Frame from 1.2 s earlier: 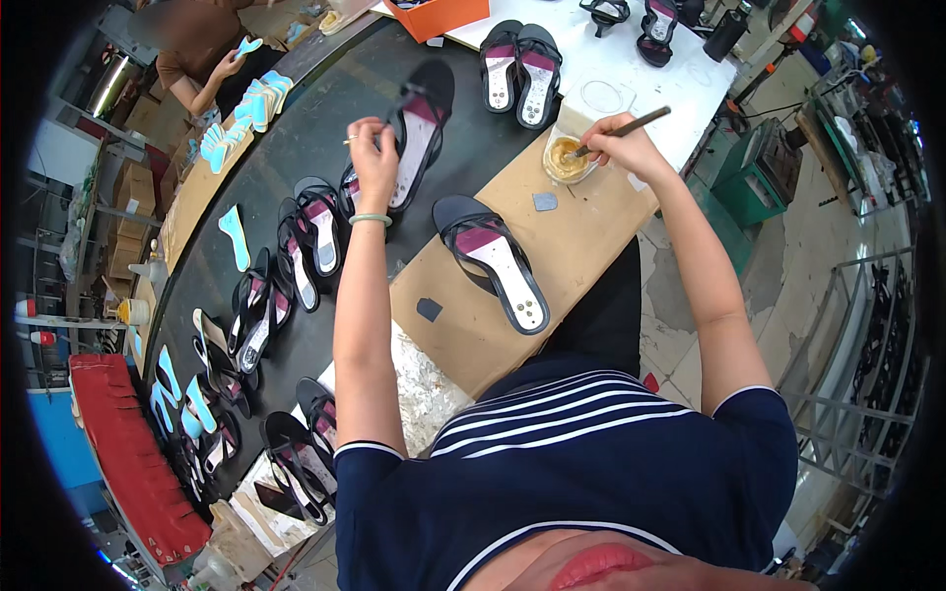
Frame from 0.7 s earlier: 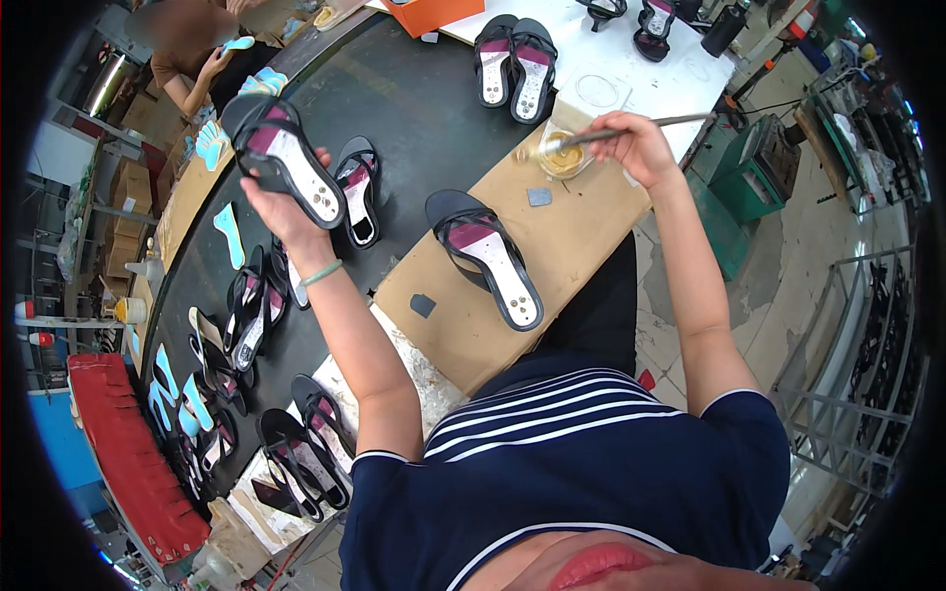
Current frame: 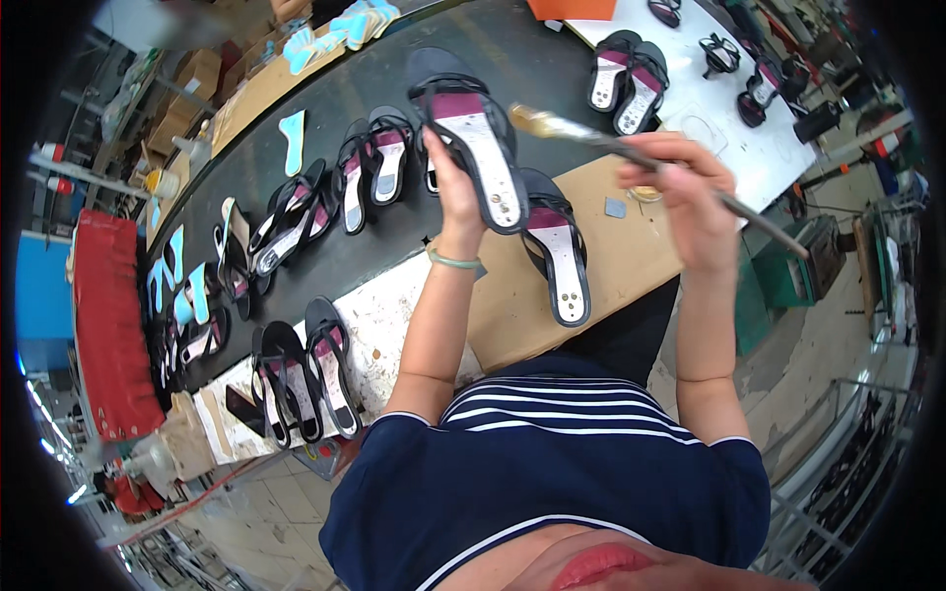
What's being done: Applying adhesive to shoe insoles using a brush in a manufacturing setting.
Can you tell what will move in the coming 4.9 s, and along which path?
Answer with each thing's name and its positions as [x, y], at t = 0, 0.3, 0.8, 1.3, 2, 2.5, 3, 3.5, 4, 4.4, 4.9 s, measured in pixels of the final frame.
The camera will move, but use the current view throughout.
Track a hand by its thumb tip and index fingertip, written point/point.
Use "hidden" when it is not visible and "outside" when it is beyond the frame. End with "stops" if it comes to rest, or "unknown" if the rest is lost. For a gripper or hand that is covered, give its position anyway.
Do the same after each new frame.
black sandal with white and purple insole: [471, 140] [483, 151] [472, 150] [470, 145] [472, 156] [474, 158] [477, 161] [483, 161] [487, 165] [485, 160] [469, 148]
long-handled glue brush: [661, 167] [562, 186] [541, 197] [542, 189] [547, 168] [543, 169] [540, 165] [556, 128] [588, 110] [603, 103] [564, 173]
left hand: [426, 134]/[474, 115] [433, 147]/[482, 128] [429, 148]/[460, 125] [428, 151]/[440, 125] [414, 152]/[468, 123] [418, 151]/[475, 127] [421, 152]/[476, 124] [430, 151]/[484, 123] [434, 153]/[478, 120] [429, 150]/[478, 120] [418, 147]/[460, 119]
right hand: [673, 168]/[645, 145] [534, 169]/[524, 155] [513, 174]/[507, 154] [508, 166]/[505, 147] [512, 152]/[507, 136] [502, 154]/[497, 136] [496, 151]/[488, 132] [509, 133]/[494, 116] [524, 122]/[508, 110] [531, 126]/[518, 114] [522, 160]/[513, 144]

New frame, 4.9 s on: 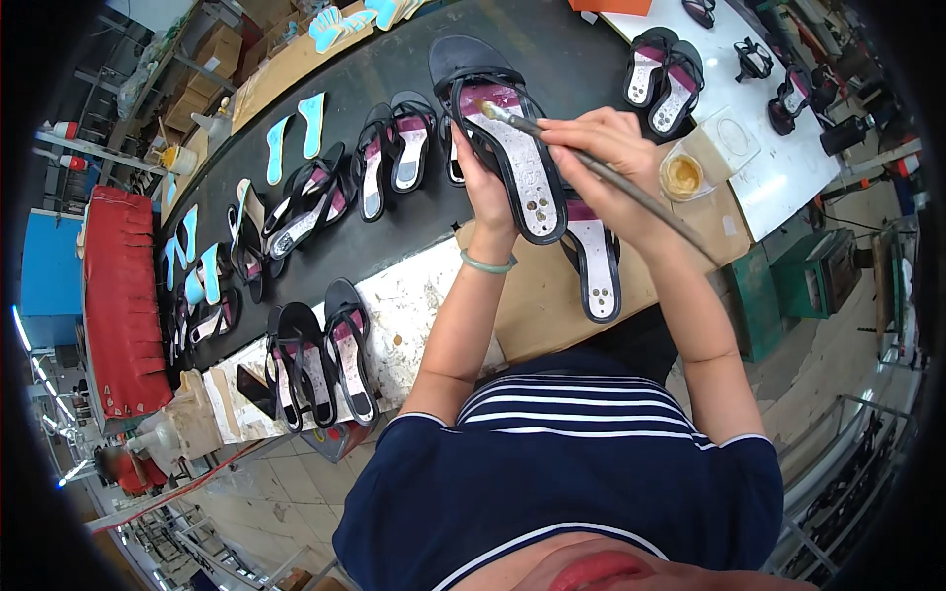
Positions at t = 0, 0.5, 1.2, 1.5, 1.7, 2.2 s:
black sandal with white and purple insole: [501, 137] [492, 134] [480, 135] [470, 136] [460, 135] [449, 139]
long-handled glue brush: [602, 170] [573, 178] [562, 183] [551, 186] [542, 193] [554, 216]
left hand: [448, 133]/[492, 107] [449, 139]/[487, 109] [443, 146]/[470, 111] [448, 153]/[455, 118] [451, 161]/[443, 128] [448, 173]/[434, 141]
right hand: [560, 153]/[551, 136] [541, 159]/[544, 139] [532, 156]/[538, 139] [521, 158]/[528, 144] [513, 161]/[522, 153] [520, 176]/[530, 168]

